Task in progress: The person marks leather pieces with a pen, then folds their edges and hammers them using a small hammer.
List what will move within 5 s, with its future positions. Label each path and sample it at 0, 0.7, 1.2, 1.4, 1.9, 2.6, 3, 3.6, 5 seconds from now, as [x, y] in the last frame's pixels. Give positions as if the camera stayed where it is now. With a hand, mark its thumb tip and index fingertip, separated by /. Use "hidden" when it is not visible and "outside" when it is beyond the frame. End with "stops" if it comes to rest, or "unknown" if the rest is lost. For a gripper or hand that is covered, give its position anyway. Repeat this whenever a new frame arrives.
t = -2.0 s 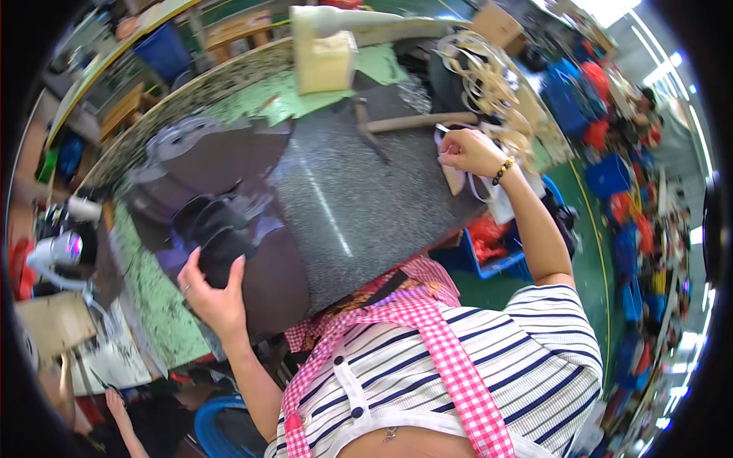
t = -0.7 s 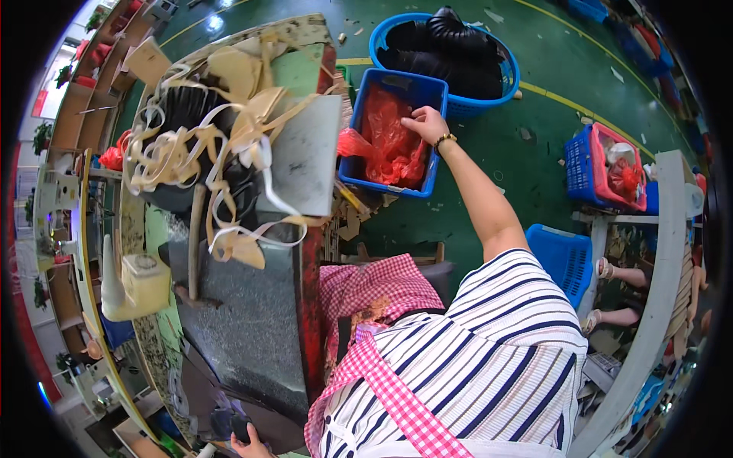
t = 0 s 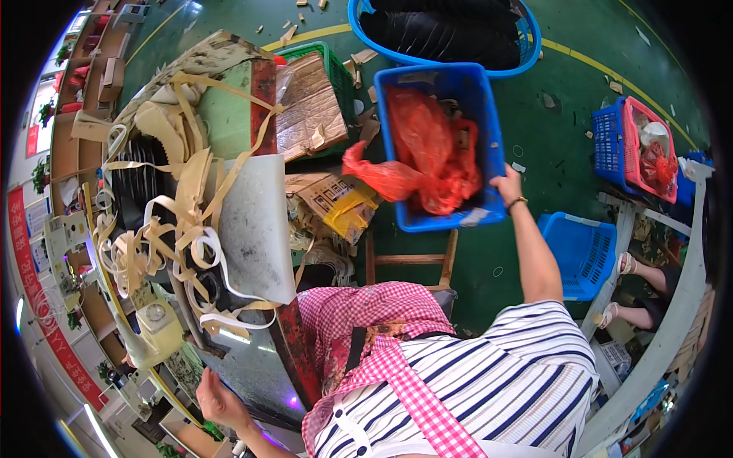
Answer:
thin pen with blue tip: hidden hidden hidden hidden hidden [351, 245] [246, 390] [269, 428] [238, 423]
blue plastic bin with red bag: [439, 145] [499, 166] [497, 162] [485, 155] [485, 155] [485, 155] [485, 155] hidden hidden
stack of dark leather pieces: hidden hidden hidden hidden hidden [267, 433] [267, 433] [291, 424] [279, 436]
left hand: [212, 379]/[202, 373] [255, 314]/[235, 292] [257, 312]/[236, 292] [255, 312]/[237, 291] [264, 308]/[246, 288] [258, 312]/[250, 312] [276, 423]/[267, 428] [289, 424]/[268, 437] [278, 441]/[275, 443]
right hand: [492, 182]/[490, 164] [546, 200]/[548, 190] [546, 186]/[558, 170] [438, 172]/[436, 159] [347, 185]/[349, 186] [351, 240]/[338, 242] [247, 391]/[249, 391] [273, 430]/[271, 431] [245, 427]/[245, 426]

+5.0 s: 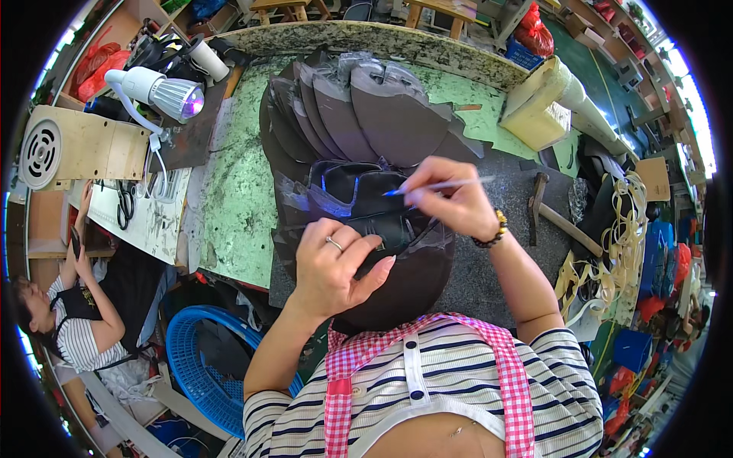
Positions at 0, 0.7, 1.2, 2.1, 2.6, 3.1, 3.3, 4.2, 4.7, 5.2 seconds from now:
thin pen with blue tip: [440, 185] [396, 188] [397, 190] [415, 183] [442, 166] [441, 185] [415, 215] [449, 186] [430, 177] [430, 190]
stack of dark leather pieces: [384, 250] [375, 253] [371, 252] [372, 262] [366, 253] [194, 228] [196, 216] stops
left hand: [384, 255]/[373, 242] [362, 238]/[358, 215] [363, 245]/[354, 232] [355, 254]/[348, 227] [362, 267]/[347, 219] [172, 234]/[151, 208] [186, 200]/[163, 174] [350, 247]/[342, 232] [310, 223]/[317, 206] [333, 224]/[349, 201]
right hand: [419, 188]/[413, 184] [381, 198]/[375, 192] [382, 203]/[375, 198] [392, 199]/[386, 196] [421, 168]/[415, 165] [420, 190]/[416, 186] [393, 213]/[388, 208] [414, 186]/[410, 185] [401, 179]/[397, 176] [407, 192]/[404, 189]

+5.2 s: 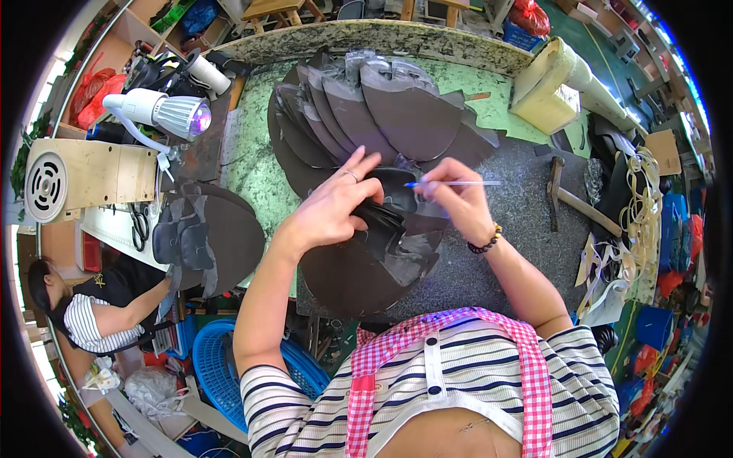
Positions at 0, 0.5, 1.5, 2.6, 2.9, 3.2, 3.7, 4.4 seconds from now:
thin pen with blue tip: [452, 183] [396, 202] [498, 169] hidden hidden hidden hidden hidden
small hammer with wooden handle: [573, 203] [573, 203] [573, 203] [573, 203] [573, 203] [573, 203] [581, 204] [609, 230]
stack of dark leather pieces: [372, 246] [366, 252] [355, 274] [386, 113] [441, 127] [470, 144] hidden hidden
fanned pile of dark leather pieces: [372, 112] [372, 112] [372, 112] [351, 145] [387, 128] [423, 138] [419, 157] [419, 157]
dark rounded leather piece: hidden hidden hidden hidden hidden hidden [454, 137] [497, 301]
left hand: [359, 224]/[373, 200] [337, 261]/[340, 223] [333, 261]/[328, 235] [346, 104]/[305, 85] [385, 131]/[353, 88] [455, 103]/[455, 67] [429, 109]/[438, 107] [456, 293]/[473, 288]
right hand: [430, 186]/[427, 184] [382, 207]/[381, 205] [482, 159]/[478, 149] [432, 103]/[450, 113] [481, 141]/[480, 127] [523, 182]/[526, 160] [538, 189]/[541, 176] [570, 223]/[559, 205]

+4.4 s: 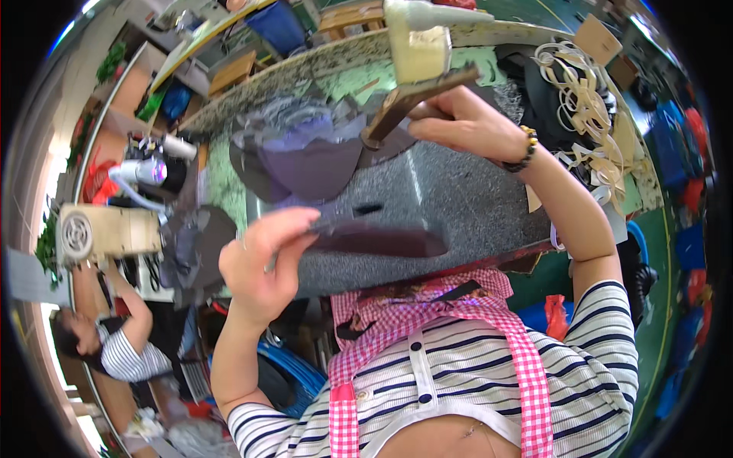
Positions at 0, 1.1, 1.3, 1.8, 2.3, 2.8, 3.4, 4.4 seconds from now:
small hammer with wooden handle: [415, 101] [408, 267] [412, 266] [405, 220] [404, 217] [402, 212] [396, 204] [373, 211]
dark rounded leather piece: [366, 235] [396, 280] [397, 279] [402, 279] [403, 280] [406, 280] [407, 279] [411, 274]
left hand: [316, 235]/[315, 221] [377, 225]/[377, 223] [374, 231]/[375, 225] [369, 238]/[369, 230] [365, 246]/[365, 234] [366, 248]/[365, 235] [366, 251]/[364, 237] [360, 265]/[358, 252]
right hand: [416, 131]/[410, 125] [414, 275]/[403, 254] [416, 271]/[407, 251] [404, 230]/[405, 217] [403, 231]/[403, 217] [401, 229]/[399, 216] [394, 228]/[392, 217] [383, 234]/[375, 223]

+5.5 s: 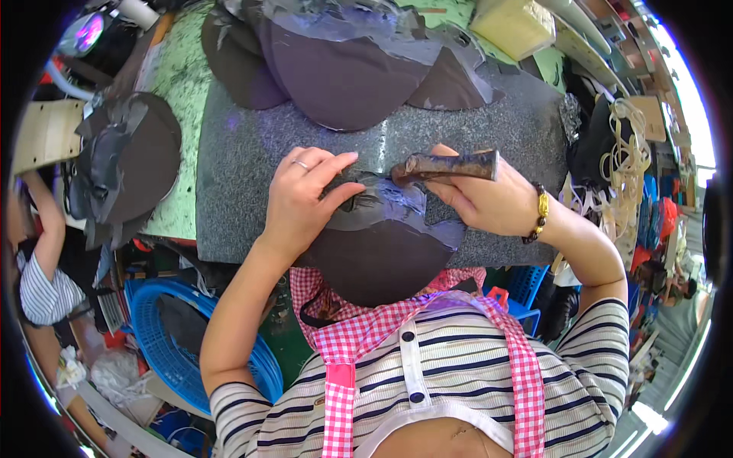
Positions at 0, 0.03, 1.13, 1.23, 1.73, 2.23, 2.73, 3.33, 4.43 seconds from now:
small hammer with wooden handle: [446, 167] [445, 166] [418, 161] [420, 146] [418, 146] [429, 129] outside [464, 25] [434, 252]
dark rounded leather piece: [380, 240] [379, 241] [384, 244] [384, 244] [386, 245] [368, 235] [217, 168] stops
dark rounded leather piece: hidden hidden hidden hidden hidden hidden [352, 67] [405, 243] [383, 238]
left hand: [357, 183]/[358, 163] [354, 185]/[357, 161] [353, 198]/[353, 182] [355, 197]/[355, 182] [358, 198]/[357, 189] [317, 182]/[311, 181] [346, 39]/[328, 16] [373, 214]/[354, 167] [386, 183]/[388, 176]
right hand: [436, 187]/[422, 172] [435, 188]/[421, 173] [414, 191]/[400, 171] [412, 180]/[398, 165] [407, 177]/[393, 158] [420, 157]/[407, 135] [418, 16]/[424, 7] [442, 63]/[427, 56] [431, 264]/[426, 232]

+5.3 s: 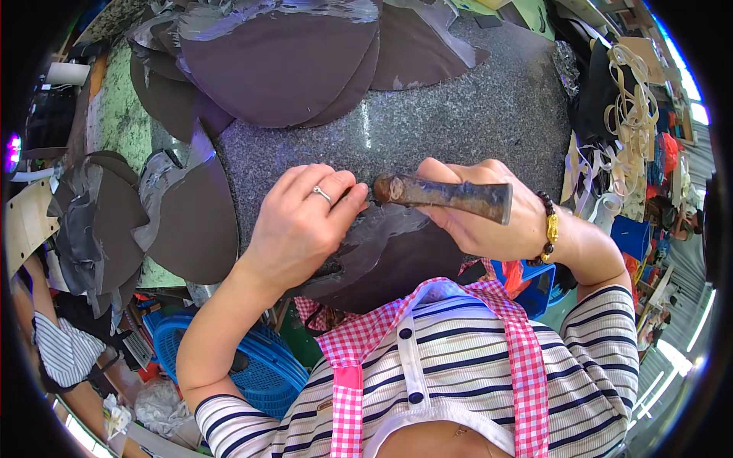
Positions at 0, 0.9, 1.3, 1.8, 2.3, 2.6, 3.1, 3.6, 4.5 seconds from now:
small hammer with wooden handle: [442, 196] [418, 179] [411, 163] [387, 172] [373, 192] [369, 187] [356, 192] [350, 195] outside
left hand: [354, 209]/[362, 190] [341, 221]/[339, 204] [335, 231]/[337, 217] [339, 236]/[331, 222] [334, 241]/[326, 234] [339, 241]/[331, 233] [344, 246]/[330, 238] [349, 242]/[323, 243] [268, 76]/[269, 79]
right hand: [427, 204]/[418, 191] [421, 202]/[406, 184] [404, 197]/[377, 173] [387, 209]/[371, 195] [373, 215]/[353, 197] [371, 211]/[345, 194] [366, 220]/[345, 192] [364, 214]/[339, 200] [328, 14]/outside

